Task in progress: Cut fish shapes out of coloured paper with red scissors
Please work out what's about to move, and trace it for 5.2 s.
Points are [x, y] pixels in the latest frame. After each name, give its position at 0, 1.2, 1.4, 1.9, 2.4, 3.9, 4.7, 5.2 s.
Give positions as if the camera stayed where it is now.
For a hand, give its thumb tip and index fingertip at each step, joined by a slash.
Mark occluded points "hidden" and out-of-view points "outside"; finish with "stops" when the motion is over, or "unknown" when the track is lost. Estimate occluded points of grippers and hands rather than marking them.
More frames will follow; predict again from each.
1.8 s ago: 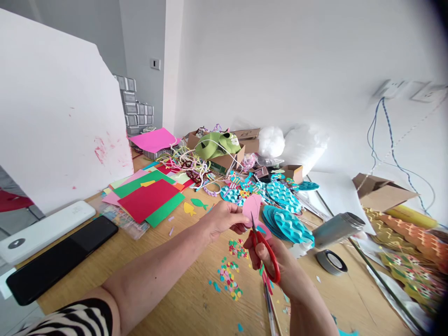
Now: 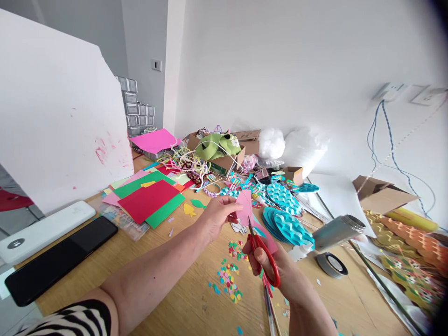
pink paper piece: [245, 207] [248, 223] [247, 224] [246, 226] stops
left hand: [248, 207]/[242, 208] [254, 221]/[251, 219] [254, 222]/[251, 221] [253, 224]/[251, 224] stops
right hand: [255, 247]/[247, 256] [264, 245]/[253, 256] [264, 247]/[254, 258] [262, 248]/[254, 260] stops

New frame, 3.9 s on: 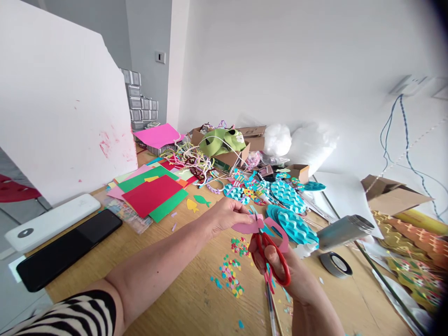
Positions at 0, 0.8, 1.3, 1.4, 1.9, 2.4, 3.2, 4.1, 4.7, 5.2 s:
red scissors: [266, 246] [266, 246] [266, 246] [266, 246] [265, 246] [266, 245] [271, 244] [269, 239] [270, 237] [264, 239]
pink paper piece: [249, 225] [249, 225] [249, 225] [249, 225] [249, 226] [250, 226] [253, 224] [252, 212] [252, 215] [248, 205]
left hand: [258, 221]/[253, 222] [258, 221]/[253, 221] [258, 222]/[253, 222] [258, 222]/[253, 222] [258, 223]/[254, 222] [259, 223]/[254, 222] [261, 223]/[254, 221] [253, 210]/[255, 212] [263, 216]/[264, 214] [257, 211]/[255, 212]
right hand: [266, 247]/[252, 254] [264, 245]/[257, 255] [264, 245]/[256, 255] [264, 245]/[256, 255] [265, 245]/[256, 255] [264, 244]/[256, 255] [268, 242]/[258, 253] [264, 236]/[257, 248] [262, 233]/[260, 249] [257, 233]/[251, 244]

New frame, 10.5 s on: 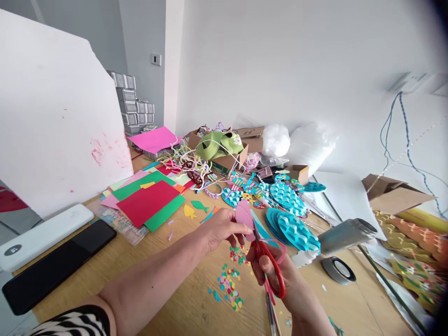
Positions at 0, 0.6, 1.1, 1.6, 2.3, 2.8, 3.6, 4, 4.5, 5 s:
pink paper piece: [244, 217] [242, 219] [242, 221] [243, 222] [244, 222] [244, 223] [244, 222] [245, 222] [247, 227] [247, 228]
right hand: [261, 254]/[251, 263] [260, 256]/[251, 265] [263, 257]/[254, 266] [265, 257]/[248, 261] [269, 261]/[250, 267] [264, 263]/[248, 264] [264, 260]/[251, 265] [266, 260]/[247, 260] [270, 257]/[252, 263] [270, 259]/[250, 262]

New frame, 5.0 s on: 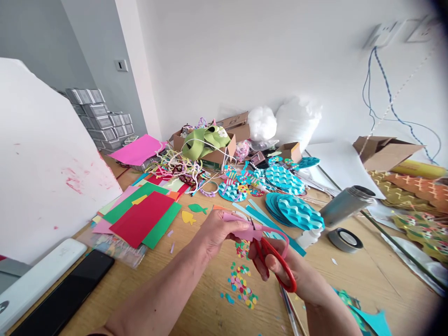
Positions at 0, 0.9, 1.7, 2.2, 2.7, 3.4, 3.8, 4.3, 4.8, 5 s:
pink paper piece: [244, 227] [246, 228] [246, 228] [246, 228] [246, 228] [247, 230] [249, 229] [243, 222] [240, 218] [239, 218]
right hand: [270, 259]/[253, 262] [269, 260]/[254, 262] [270, 256]/[253, 262] [268, 255]/[262, 267] [269, 256]/[260, 265] [270, 256]/[261, 264] [270, 254]/[259, 263] [265, 252]/[253, 259] [261, 250]/[248, 256] [262, 251]/[250, 257]

